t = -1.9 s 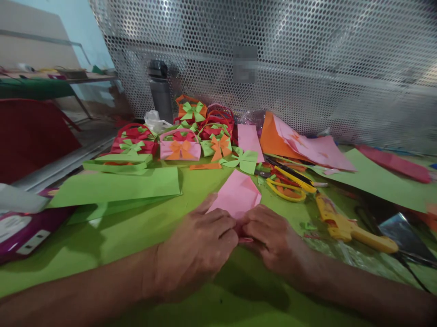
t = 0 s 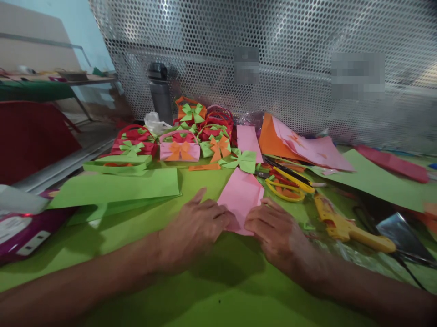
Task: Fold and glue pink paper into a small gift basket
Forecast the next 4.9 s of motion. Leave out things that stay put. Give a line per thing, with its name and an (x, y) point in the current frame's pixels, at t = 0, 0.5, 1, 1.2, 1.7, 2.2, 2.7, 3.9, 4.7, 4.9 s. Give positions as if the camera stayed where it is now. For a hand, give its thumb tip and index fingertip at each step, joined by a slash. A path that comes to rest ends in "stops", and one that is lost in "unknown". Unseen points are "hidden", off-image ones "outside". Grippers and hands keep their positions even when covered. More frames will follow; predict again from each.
folded pink paper sheet: (240, 202) (241, 207) (232, 191) (230, 187) (231, 188) (232, 185) (230, 184) (223, 229) (232, 239) (233, 240)
left hand: (218, 224)/(231, 224) (218, 184)/(215, 189) (222, 191)/(222, 200) (219, 187)/(217, 199) (224, 192)/(220, 205) (223, 191)/(217, 205) (215, 185)/(209, 172) (230, 202)/(221, 207) (225, 218)/(213, 238) (225, 217)/(215, 236)
right hand: (256, 226)/(247, 235) (262, 235)/(254, 238) (253, 241)/(240, 238) (247, 239)/(246, 237) (247, 213)/(247, 213) (250, 207)/(246, 203) (248, 210)/(245, 206) (276, 180)/(267, 203) (256, 212)/(256, 196) unknown

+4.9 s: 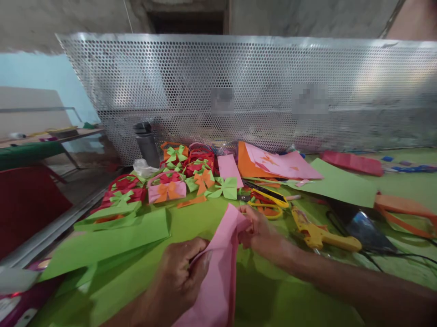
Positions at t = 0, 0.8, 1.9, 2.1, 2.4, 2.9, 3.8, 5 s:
folded pink paper sheet: (217, 272) (202, 267) (197, 298) (195, 296) (193, 292) (193, 292) (194, 292) (202, 290)
left hand: (209, 252)/(200, 272) (202, 226)/(192, 210) (231, 250)/(226, 237) (230, 248)/(225, 238) (229, 247)/(227, 238) (229, 243)/(227, 243) (228, 238)/(225, 247) (233, 237)/(235, 236)

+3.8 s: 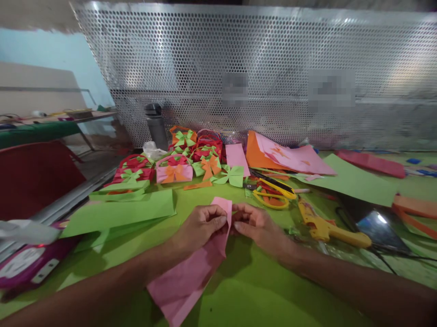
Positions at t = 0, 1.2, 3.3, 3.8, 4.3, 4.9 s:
folded pink paper sheet: (195, 263) (203, 263) (211, 229) (211, 232) (216, 226) (216, 226)
left hand: (231, 219)/(228, 228) (237, 219)/(239, 219) (212, 200)/(209, 206) (211, 201)/(210, 205) (208, 200)/(209, 203) (209, 199)/(211, 201)
right hand: (231, 228)/(228, 213) (231, 233)/(228, 210) (233, 227)/(236, 229) (233, 226)/(235, 229) (239, 220)/(237, 227) (239, 221)/(237, 225)

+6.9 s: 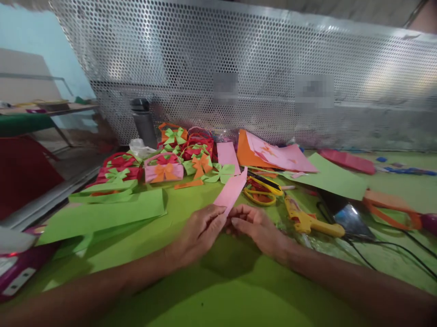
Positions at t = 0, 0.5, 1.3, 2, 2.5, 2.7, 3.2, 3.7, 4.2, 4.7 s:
folded pink paper sheet: (227, 200) (225, 200) (219, 208) (223, 202) (228, 207) (227, 210) (226, 211) (225, 215) stops
left hand: (226, 217)/(228, 225) (223, 213)/(228, 223) (227, 227)/(230, 219) (235, 234)/(231, 217) (234, 227)/(230, 217) (234, 229)/(232, 219) (232, 230)/(233, 220) (232, 227)/(229, 221) (230, 237)/(230, 223) (228, 235)/(225, 228)
right hand: (229, 222)/(228, 219) (231, 219)/(228, 217) (230, 224)/(226, 226) (231, 221)/(225, 229) (224, 231)/(228, 238) (228, 227)/(233, 237) (227, 225)/(232, 235) stops

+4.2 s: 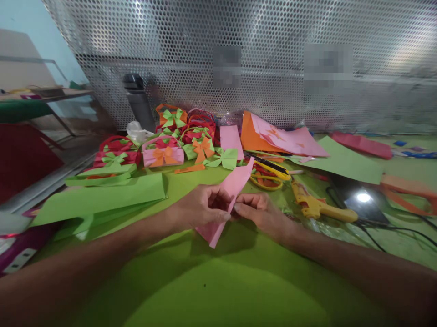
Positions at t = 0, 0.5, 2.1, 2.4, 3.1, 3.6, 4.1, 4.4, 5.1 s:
folded pink paper sheet: (226, 200) (226, 200) (226, 199) (225, 199) (224, 201) (223, 196) (215, 181) (219, 182) (220, 183)
left hand: (234, 220)/(233, 207) (231, 219)/(227, 212) (230, 218)/(228, 217) (230, 220)/(226, 220) (231, 218)/(224, 217) (222, 209)/(221, 213) (231, 209)/(229, 201) (233, 205)/(233, 199) (227, 214)/(233, 208)
right hand: (232, 209)/(235, 217) (231, 209)/(233, 216) (231, 205)/(234, 218) (230, 210)/(233, 218) (229, 219)/(229, 220) (229, 215)/(227, 219) (229, 210)/(229, 210) (227, 211)/(232, 201) (231, 205)/(236, 202)

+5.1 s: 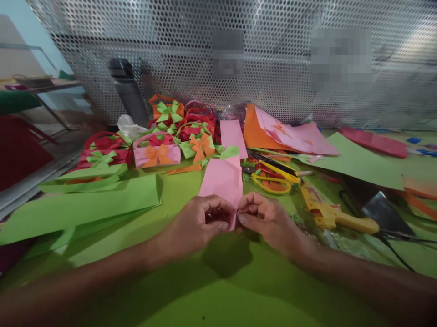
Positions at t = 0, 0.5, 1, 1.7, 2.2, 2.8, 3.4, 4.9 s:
folded pink paper sheet: (222, 189) (222, 190) (222, 190) (223, 189) (223, 190) (223, 190) (223, 190) (220, 180)
left hand: (230, 227)/(237, 219) (230, 228)/(238, 221) (233, 233)/(235, 222) (231, 228)/(234, 219) (231, 231)/(234, 222) (230, 230)/(234, 221) (233, 228)/(232, 228) (237, 218)/(237, 212)

